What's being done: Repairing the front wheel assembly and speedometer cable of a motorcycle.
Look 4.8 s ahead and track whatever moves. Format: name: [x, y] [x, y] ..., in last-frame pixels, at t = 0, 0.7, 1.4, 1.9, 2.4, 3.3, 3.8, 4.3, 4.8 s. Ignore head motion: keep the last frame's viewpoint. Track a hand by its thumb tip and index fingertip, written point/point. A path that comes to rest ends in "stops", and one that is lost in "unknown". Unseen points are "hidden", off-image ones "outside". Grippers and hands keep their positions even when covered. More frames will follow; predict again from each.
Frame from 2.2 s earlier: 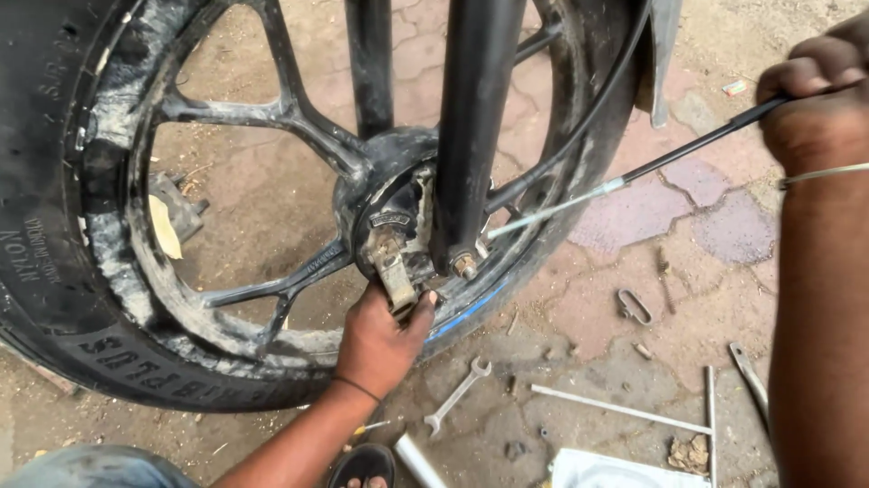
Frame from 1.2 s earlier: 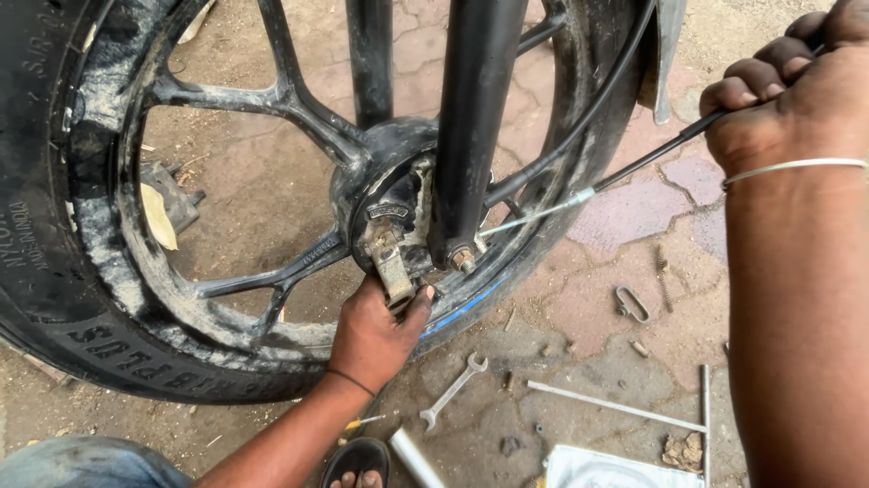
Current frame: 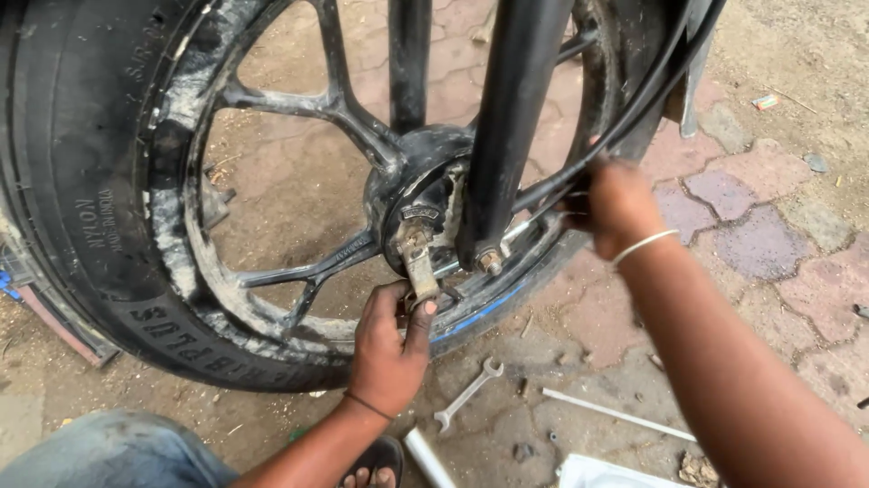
black cable with threaded metal end: [597, 160] [603, 150] [607, 142] [600, 151] [606, 147] [606, 147] [602, 143] [606, 151] [574, 200]
metal brake lever arm: [420, 268] [416, 274] [412, 273] [408, 269] [419, 261] [425, 265] [424, 266] [418, 263] [450, 279]
left hand: [433, 304]/[414, 290] [436, 306]/[422, 296] [422, 303]/[418, 295] [426, 299]/[417, 296] [433, 307]/[430, 292] [434, 309]/[417, 296] [416, 299]/[416, 307] [407, 298]/[394, 293] [434, 332]/[434, 346]
right hand: [605, 144]/[584, 171] [582, 140]/[565, 170] [571, 148]/[554, 176] [570, 154]/[554, 181] [560, 164]/[543, 188] [550, 161]/[529, 180] [551, 161]/[536, 188] [558, 169]/[544, 185] [583, 351]/[588, 349]

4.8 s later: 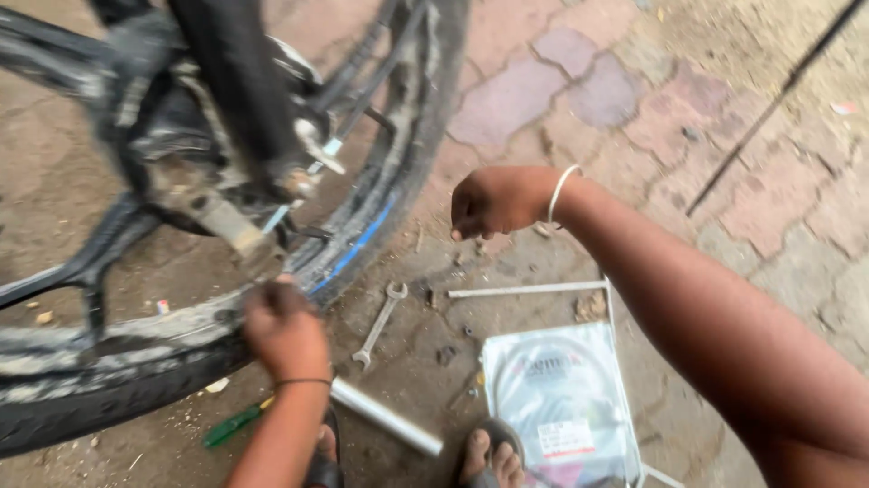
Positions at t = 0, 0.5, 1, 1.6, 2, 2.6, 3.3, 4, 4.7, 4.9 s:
metal brake lever arm: [234, 228] [234, 228] [234, 228] [234, 228] [234, 228] [234, 228] [223, 218] [211, 229] [190, 239] [193, 237]
Demax plastic cable packet: [559, 404] [595, 362] [572, 389] [580, 386] [581, 480] stops
left hand: [288, 275]/[298, 289] [494, 393]/[490, 365] [491, 361]/[496, 340] [499, 331]/[496, 316] [521, 360]/[522, 341] [255, 300]/[226, 266] [261, 252]/[240, 239] [251, 276]/[244, 252] [235, 280]/[247, 259] [232, 284]/[252, 256]
right hand: [451, 234]/[459, 230] [535, 357]/[537, 318] [594, 350]/[588, 327] [621, 368]/[637, 350] [544, 381]/[549, 335] [339, 313]/[331, 294] [279, 206]/[270, 222] [314, 195]/[315, 194] [248, 270]/[270, 253] [252, 271]/[266, 256]

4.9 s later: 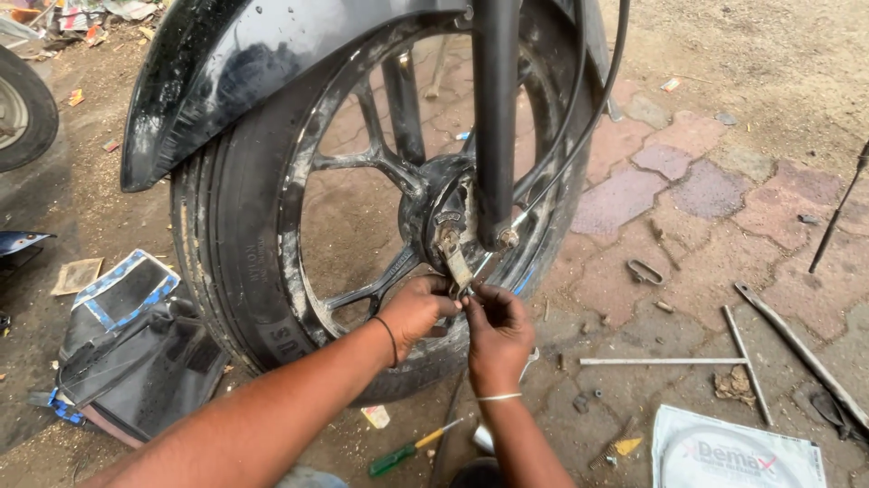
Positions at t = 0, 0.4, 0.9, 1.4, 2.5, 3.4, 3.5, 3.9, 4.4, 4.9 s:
black cable with threaded metal end: [595, 119] [595, 119] [595, 119] [595, 119] [595, 119] [595, 119] [595, 119] [623, 127] [601, 126] [604, 127]
metal brake lever arm: [458, 266] [456, 259] [461, 265] [480, 268] [491, 278] [494, 272] [495, 268] [499, 259] [507, 254] [516, 252]
small metal coil spring: hidden hidden hidden hidden hidden [483, 292] [498, 289] [512, 262] [517, 273] [508, 274]
left hand: [458, 306]/[464, 293] [468, 295]/[464, 287] [463, 290]/[448, 290] [475, 296]/[459, 294] [491, 297]/[476, 298] [464, 310]/[444, 307] [466, 307]/[447, 304] [476, 296]/[456, 293] [477, 295]/[463, 292] [480, 297]/[466, 296]
right hand: [469, 299]/[479, 289] [467, 298]/[472, 283] [477, 287]/[483, 274] [498, 297]/[494, 293] [626, 426]/[645, 422] [484, 299]/[480, 290] [479, 286]/[476, 287] [482, 260]/[487, 268] [487, 268]/[491, 268] [481, 268]/[484, 270]

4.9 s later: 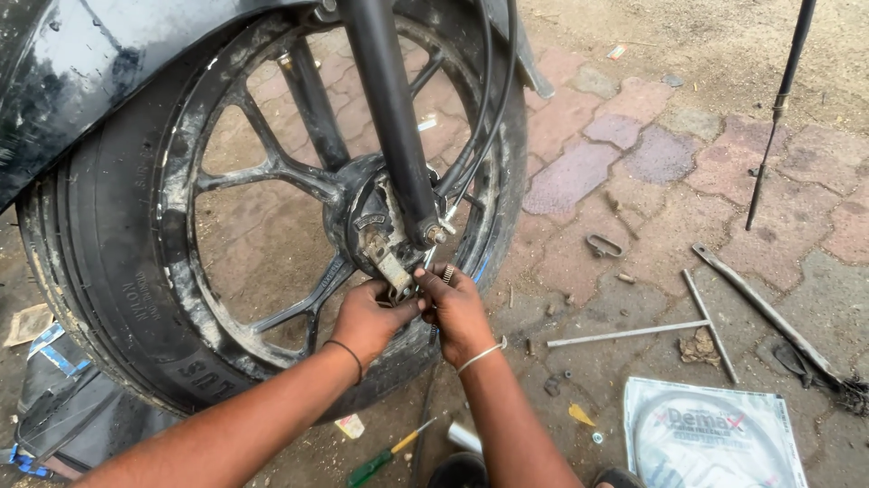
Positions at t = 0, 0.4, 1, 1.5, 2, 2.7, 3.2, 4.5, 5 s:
black cable with threaded metal end: [498, 115] [499, 106] [499, 102] [505, 106] [498, 91] [495, 96] [489, 105] [494, 92] [518, 86]
metal brake lever arm: [392, 270] [393, 249] stops
small metal coil spring: [448, 274] [448, 275] hidden hidden [475, 266] [446, 303] [444, 290] [440, 251] [440, 263]
left hand: [421, 302]/[410, 301] [406, 320]/[382, 304] [444, 288]/[453, 263] [440, 281]/[442, 269] [429, 267]/[428, 260] [447, 252]/[441, 262] [443, 256]/[441, 259] [440, 262]/[441, 263] [442, 280]/[439, 286]
right hand: [418, 271]/[423, 273] [419, 274]/[421, 275] [459, 285]/[458, 291] [433, 282]/[426, 277] [452, 255]/[443, 272] [452, 301]/[447, 305] [450, 294]/[439, 306] [448, 255]/[430, 258] [456, 237]/[450, 248]

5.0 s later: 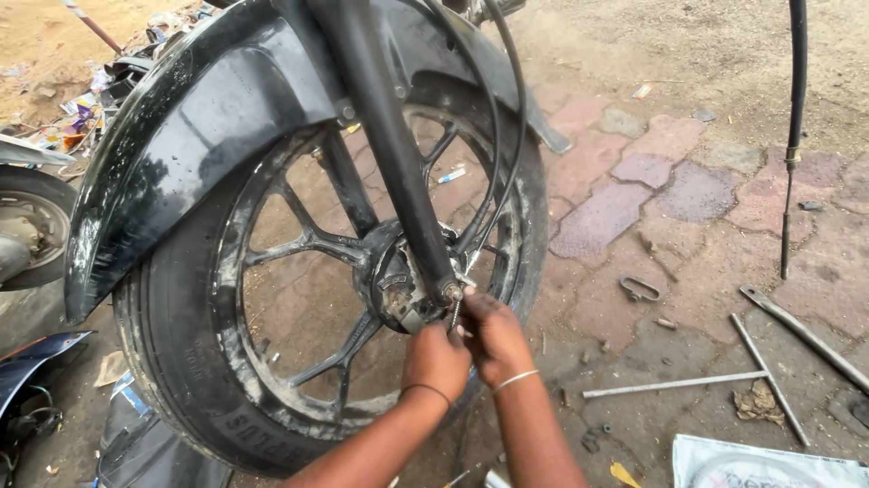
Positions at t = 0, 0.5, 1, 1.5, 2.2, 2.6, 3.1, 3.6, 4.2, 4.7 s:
black cable with threaded metal end: [516, 149] [511, 152] [498, 164] [494, 177] [507, 179] [514, 183] [523, 172] [517, 172] [518, 182] [519, 170]
metal brake lever arm: [409, 316] [409, 316] [409, 316] [409, 316] [409, 316] [409, 316] [409, 316] [409, 316] [395, 335] [399, 334]
left hand: [457, 332]/[456, 337] [459, 326]/[458, 338] [459, 322]/[453, 316] [459, 305]/[464, 312] [460, 325]/[460, 320] [452, 321]/[459, 314] [437, 345]/[462, 311] [425, 365]/[407, 349] [436, 337]/[434, 347] [448, 362]/[413, 348]
right hand: [470, 289]/[464, 299] [483, 221]/[472, 228] [471, 224]/[461, 236] [461, 332]/[451, 332] [464, 329]/[460, 337] [448, 321]/[446, 330] [447, 316]/[443, 319] [444, 311]/[443, 322] [440, 315]/[439, 330] [441, 319]/[445, 338]

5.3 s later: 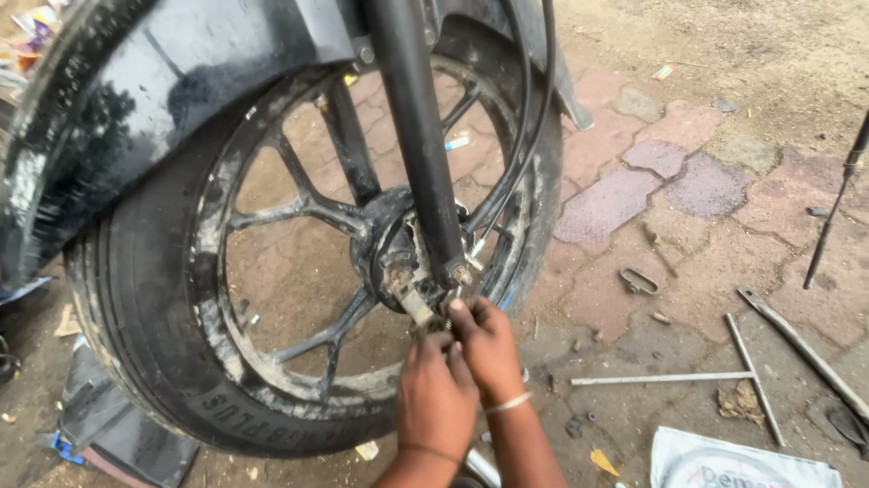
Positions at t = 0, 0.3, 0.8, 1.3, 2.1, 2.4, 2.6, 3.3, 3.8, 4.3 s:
metal brake lever arm: [415, 306] [420, 298] [415, 299] [410, 299] [417, 293] [409, 286] [407, 286] [409, 284] [406, 284] [410, 291]
left hand: [456, 344]/[446, 336] [453, 331]/[445, 328] [461, 316]/[457, 315] [460, 308]/[457, 299] [464, 311]/[456, 309] [459, 311]/[438, 303] [461, 309]/[444, 307] [443, 295]/[441, 293] [443, 311]/[440, 291] [444, 321]/[437, 313]
right hand: [455, 301]/[452, 315] [460, 294]/[455, 303] [460, 293]/[459, 298] [467, 293]/[451, 298] [471, 323]/[456, 307] [468, 325]/[452, 315] [472, 320]/[444, 305] [452, 300]/[446, 300] [451, 295]/[443, 298] [457, 292]/[452, 296]

